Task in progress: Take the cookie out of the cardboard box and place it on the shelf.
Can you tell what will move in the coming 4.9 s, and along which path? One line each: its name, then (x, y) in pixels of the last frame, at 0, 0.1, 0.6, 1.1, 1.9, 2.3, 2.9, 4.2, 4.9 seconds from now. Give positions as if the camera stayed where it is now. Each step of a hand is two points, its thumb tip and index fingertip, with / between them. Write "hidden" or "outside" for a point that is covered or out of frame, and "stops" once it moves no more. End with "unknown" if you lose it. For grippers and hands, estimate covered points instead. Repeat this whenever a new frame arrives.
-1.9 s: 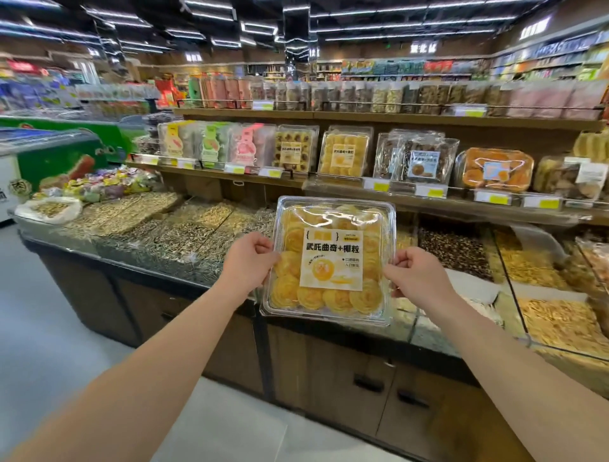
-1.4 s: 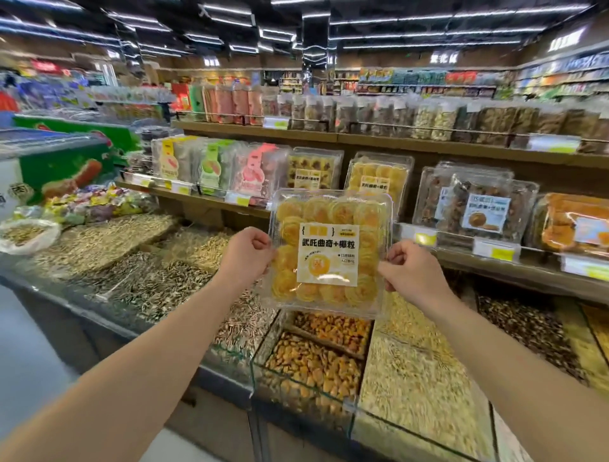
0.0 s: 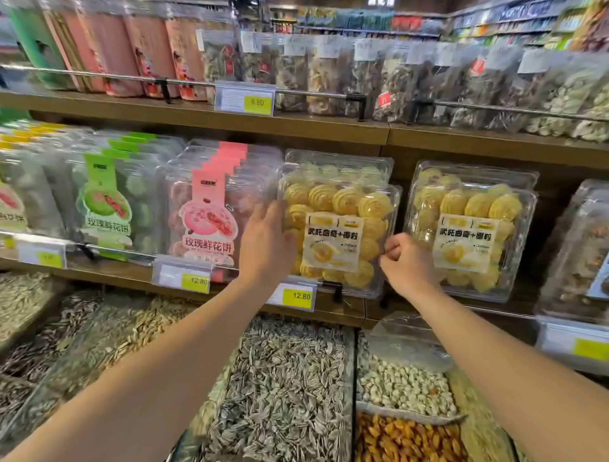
left hand: (284, 234)/(286, 208) (301, 245)/(307, 215) (333, 254)/(319, 218) outside/(428, 414) unknown
right hand: (382, 256)/(384, 248) (378, 258)/(381, 252) (388, 276)/(405, 246) outside unknown

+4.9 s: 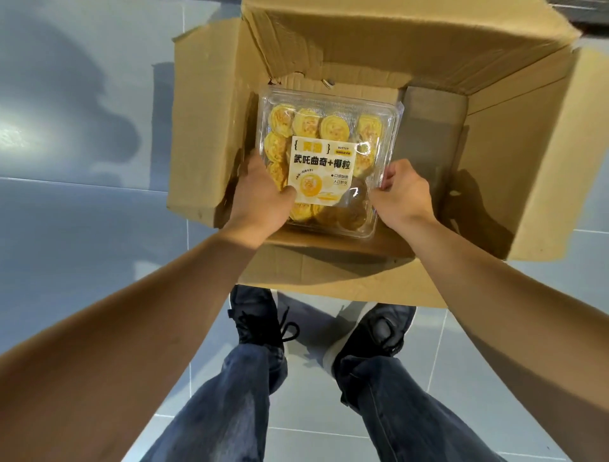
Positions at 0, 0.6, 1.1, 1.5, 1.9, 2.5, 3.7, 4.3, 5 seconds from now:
clear plastic box of yellow cookies: (325, 164) (369, 146) hidden hidden hidden hidden hidden hidden hidden
left hand: (287, 187)/(266, 152) (194, 176)/(210, 156) unknown
right hand: (377, 189)/(382, 177) (508, 220)/(502, 194) unknown

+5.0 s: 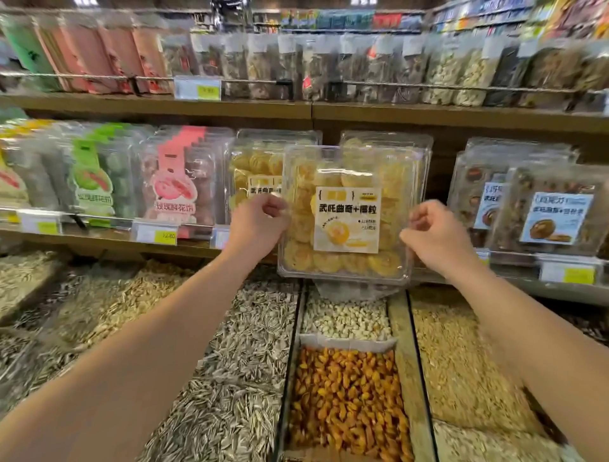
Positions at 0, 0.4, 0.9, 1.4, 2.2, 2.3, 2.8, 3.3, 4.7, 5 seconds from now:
clear plastic box of yellow cookies: (346, 215) (393, 177) (390, 199) stops
left hand: (284, 215)/(287, 206) (337, 182)/(340, 176) (345, 201)/(343, 194) (352, 225)/(340, 208) outside outside unknown
right hand: (400, 232)/(406, 221) (435, 199)/(440, 187) (435, 219)/(444, 203) (428, 244)/(435, 234) outside unknown

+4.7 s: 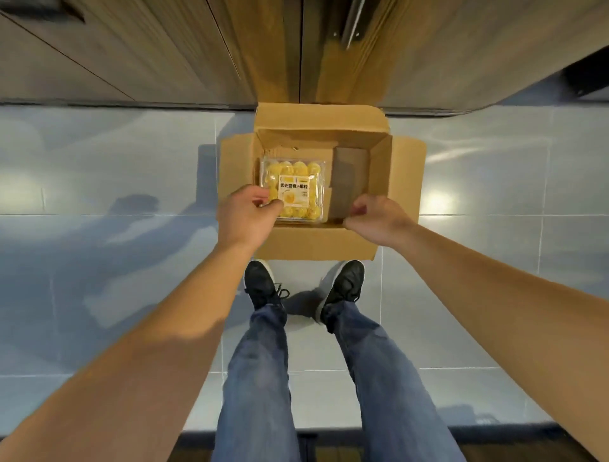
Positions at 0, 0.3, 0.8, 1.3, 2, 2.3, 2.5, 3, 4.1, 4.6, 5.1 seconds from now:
clear plastic box of yellow cookies: (293, 190) (293, 190) (293, 189) (310, 179) (174, 120) hidden hidden hidden hidden hidden hidden
left hand: (280, 201)/(272, 193) (284, 207)/(282, 202) (280, 197)/(263, 190) (273, 188)/(267, 178) outside unknown
right hand: (347, 221)/(347, 213) (329, 211)/(331, 204) (317, 199)/(324, 189) (344, 187)/(344, 186) (467, 178)/(449, 188) unknown

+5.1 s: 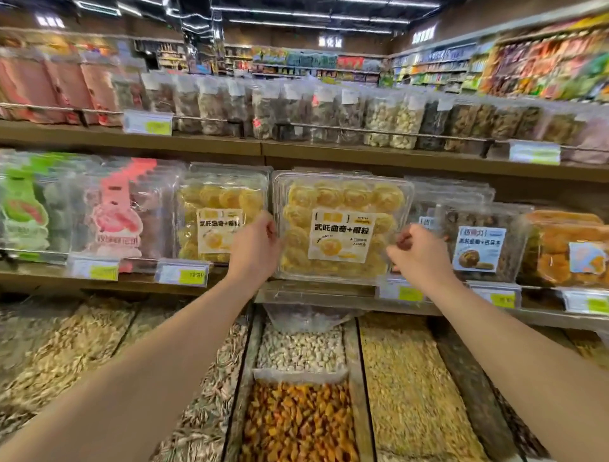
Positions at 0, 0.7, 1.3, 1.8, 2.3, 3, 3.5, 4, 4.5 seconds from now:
left hand: (279, 237)/(274, 233) (281, 243)/(279, 240) (281, 240)/(278, 230) (310, 245)/(305, 228) (459, 398)/(443, 360) unknown
right hand: (386, 248)/(396, 246) (376, 248)/(383, 250) (371, 247)/(374, 244) (373, 267)/(389, 252) (503, 458)/(519, 420) unknown

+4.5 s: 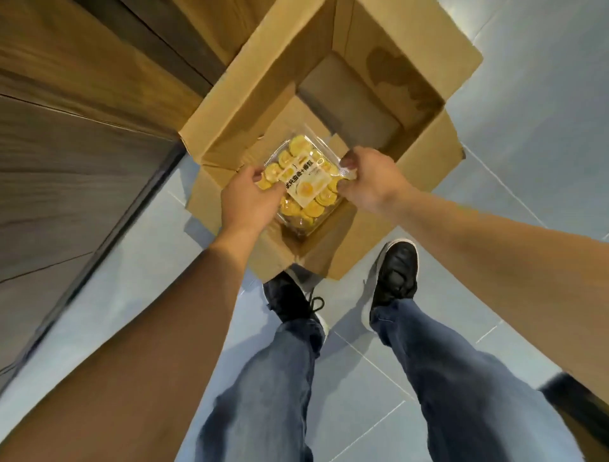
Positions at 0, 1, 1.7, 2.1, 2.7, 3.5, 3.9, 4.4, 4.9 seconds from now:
clear plastic box of yellow cookies: (304, 181) (310, 151) (322, 161) hidden hidden hidden hidden hidden hidden
left hand: (281, 181)/(266, 169) (286, 168)/(276, 165) (222, 210)/(225, 202) unknown
right hand: (340, 183)/(343, 162) (354, 140)/(354, 139) (437, 134)/(436, 126) unknown

